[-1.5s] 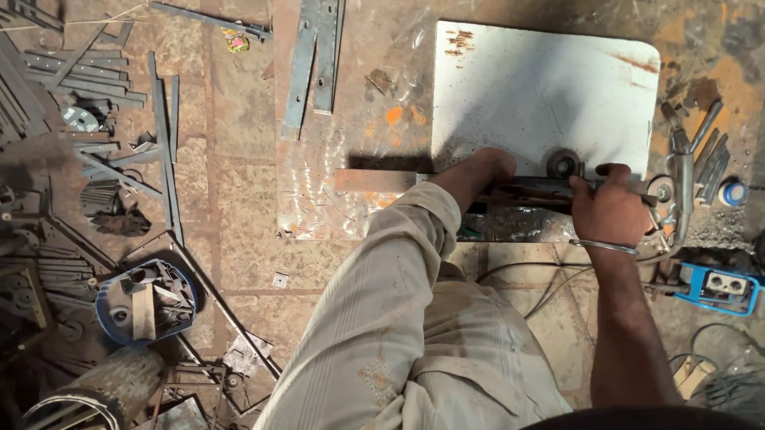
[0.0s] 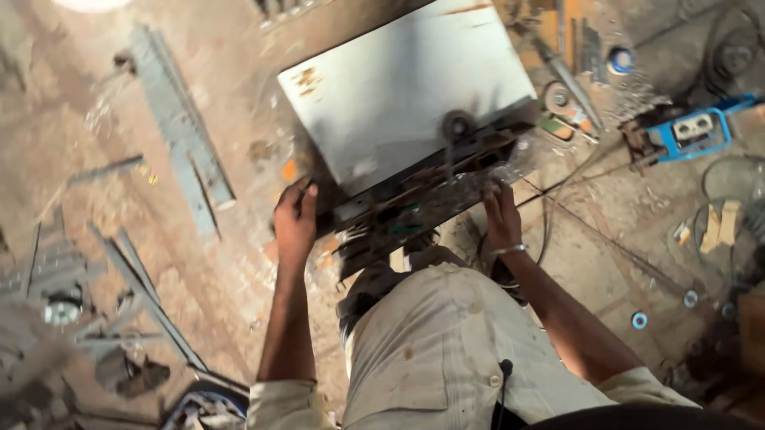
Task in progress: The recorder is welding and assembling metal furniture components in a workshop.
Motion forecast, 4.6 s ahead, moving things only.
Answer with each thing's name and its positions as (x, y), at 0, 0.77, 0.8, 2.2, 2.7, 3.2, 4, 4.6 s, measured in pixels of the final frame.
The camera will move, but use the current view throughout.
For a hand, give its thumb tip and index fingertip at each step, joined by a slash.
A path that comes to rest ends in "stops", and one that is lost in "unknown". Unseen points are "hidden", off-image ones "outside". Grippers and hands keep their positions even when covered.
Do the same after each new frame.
short square metal tube: hidden hidden hidden (551, 93) (530, 118) (514, 145) (506, 152) (560, 118)
left hand: (315, 188)/(310, 178) (376, 163)/(361, 156) (376, 159)/(360, 153) (532, 105)/(517, 98) (544, 122)/(530, 110) (534, 120)/(529, 115) (525, 128)/(510, 124) (508, 139)/(501, 126)
right hand: (491, 196)/(494, 179) (581, 153)/(585, 150) (585, 141)/(589, 138) (543, 106)/(543, 94) (527, 126)/(518, 114) (535, 151)/(533, 130) (524, 156)/(524, 146) (579, 123)/(559, 113)

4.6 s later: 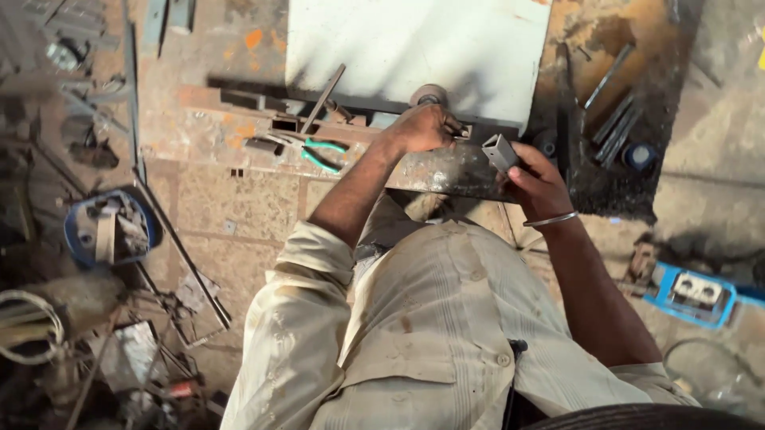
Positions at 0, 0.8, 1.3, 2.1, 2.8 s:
short square metal tube: (502, 155) (473, 137) (463, 135) (448, 128) (447, 126)
dark metal hacksaw: (567, 119) (567, 119) (567, 119) (590, 103) (600, 153)
left hand: (453, 148)/(459, 132) (446, 132)/(452, 126) (449, 126)/(449, 124) (437, 141)/(444, 124) (445, 143)/(442, 128)
right hand: (513, 172)/(505, 151) (480, 149)/(483, 132) (475, 149)/(472, 127) (542, 138)/(577, 110) (573, 195)/(598, 181)

